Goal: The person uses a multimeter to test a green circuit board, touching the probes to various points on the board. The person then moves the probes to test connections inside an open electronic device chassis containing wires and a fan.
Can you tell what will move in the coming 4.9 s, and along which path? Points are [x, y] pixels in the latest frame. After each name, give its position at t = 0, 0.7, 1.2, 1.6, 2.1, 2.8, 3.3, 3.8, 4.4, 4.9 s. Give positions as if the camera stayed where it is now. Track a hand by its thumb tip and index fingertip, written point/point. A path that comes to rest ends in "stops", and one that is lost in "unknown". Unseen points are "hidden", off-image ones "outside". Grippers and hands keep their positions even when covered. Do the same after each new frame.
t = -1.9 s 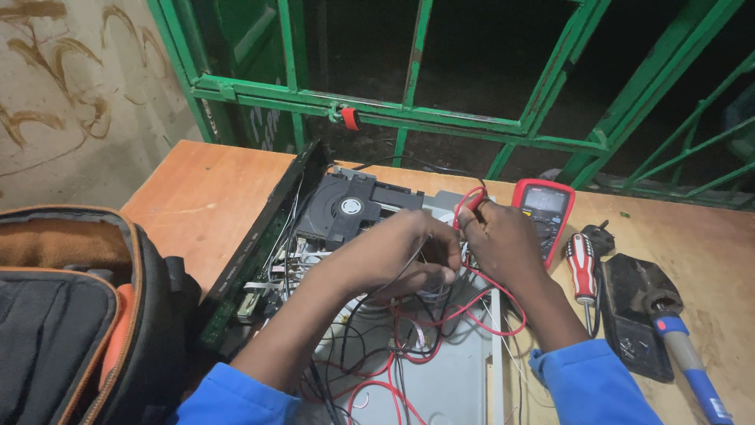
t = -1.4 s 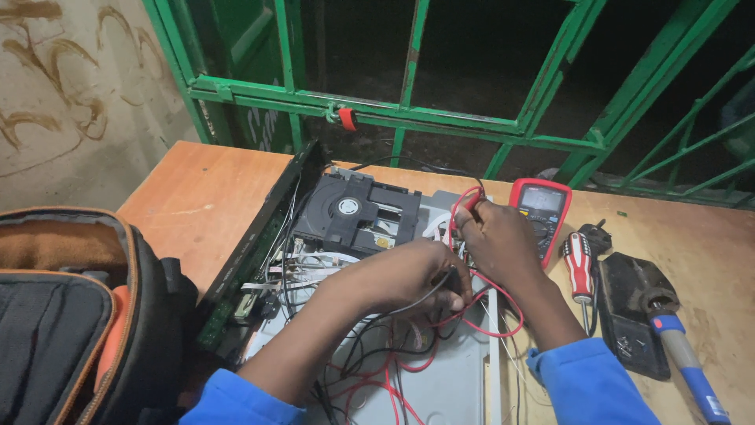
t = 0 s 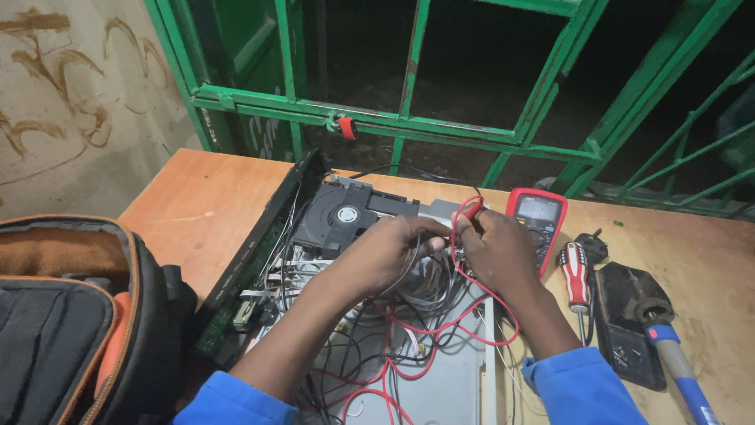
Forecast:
left hand: [449, 239]/[454, 236] [432, 249]/[430, 251] [436, 245]/[442, 243] [438, 244]/[441, 244] [437, 238]/[442, 236] [434, 232]/[443, 231] [434, 230]/[445, 232] [433, 233]/[442, 234] [435, 237]/[442, 241] [437, 238]/[443, 242]

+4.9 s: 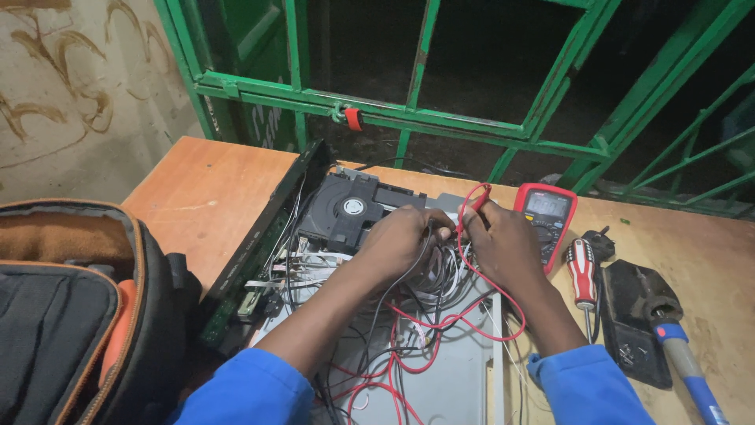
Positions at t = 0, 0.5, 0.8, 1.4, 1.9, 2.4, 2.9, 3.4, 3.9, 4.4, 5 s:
black multimeter probe: [432, 226] [434, 229] [435, 230] [433, 226] [431, 229] [432, 225] [431, 226] [434, 218] [420, 200] [435, 223] [444, 229]
left hand: [443, 230]/[448, 235] [445, 233]/[452, 234] [445, 231]/[452, 231] [442, 229]/[449, 231] [442, 231]/[448, 231] [440, 232]/[447, 232] [440, 231]/[446, 231] [444, 218]/[445, 218] [434, 206]/[431, 205] [452, 221]/[452, 222] [449, 241]/[455, 233]

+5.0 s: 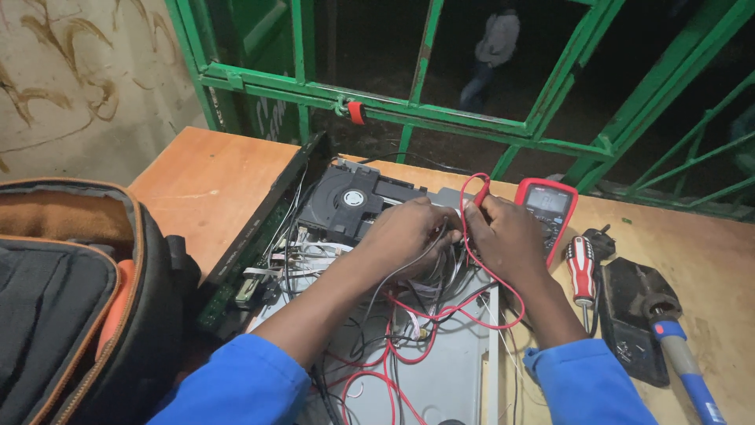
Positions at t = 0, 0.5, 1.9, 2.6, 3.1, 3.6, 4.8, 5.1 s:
black multimeter probe: [445, 224] [444, 221] [439, 213] [440, 224] [427, 216] [431, 215] [437, 200] [461, 226]
left hand: [450, 236]/[456, 228] [455, 231]/[454, 229] [449, 221]/[440, 229] [447, 264]/[443, 216] [425, 243]/[436, 215] [426, 241]/[438, 218] [435, 210]/[443, 198] [458, 242]/[454, 242]
right hand: [470, 205]/[477, 223] [471, 202]/[477, 221] [471, 210]/[471, 230] [463, 203]/[463, 226] [462, 213]/[462, 231] [471, 213]/[472, 235] [467, 211]/[470, 229] [472, 212]/[473, 226]

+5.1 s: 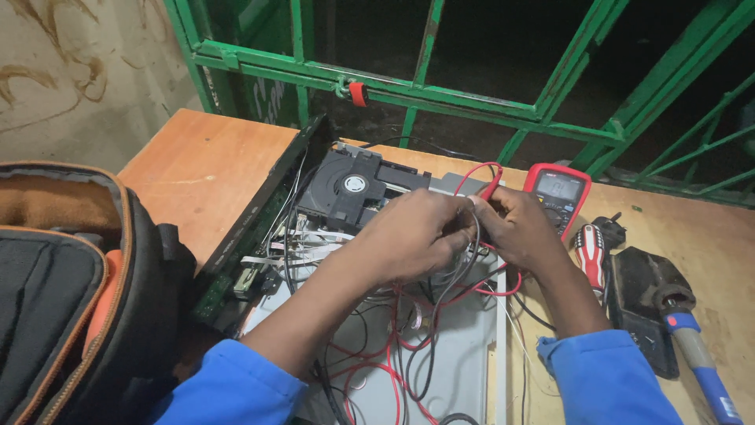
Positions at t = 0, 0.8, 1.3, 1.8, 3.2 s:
black multimeter probe: [467, 216] [464, 230] [459, 230] [454, 236] [453, 231]
left hand: [463, 232]/[460, 233] [453, 246]/[453, 234] [454, 244]/[457, 231] [453, 248]/[457, 243] [451, 242]/[454, 239]

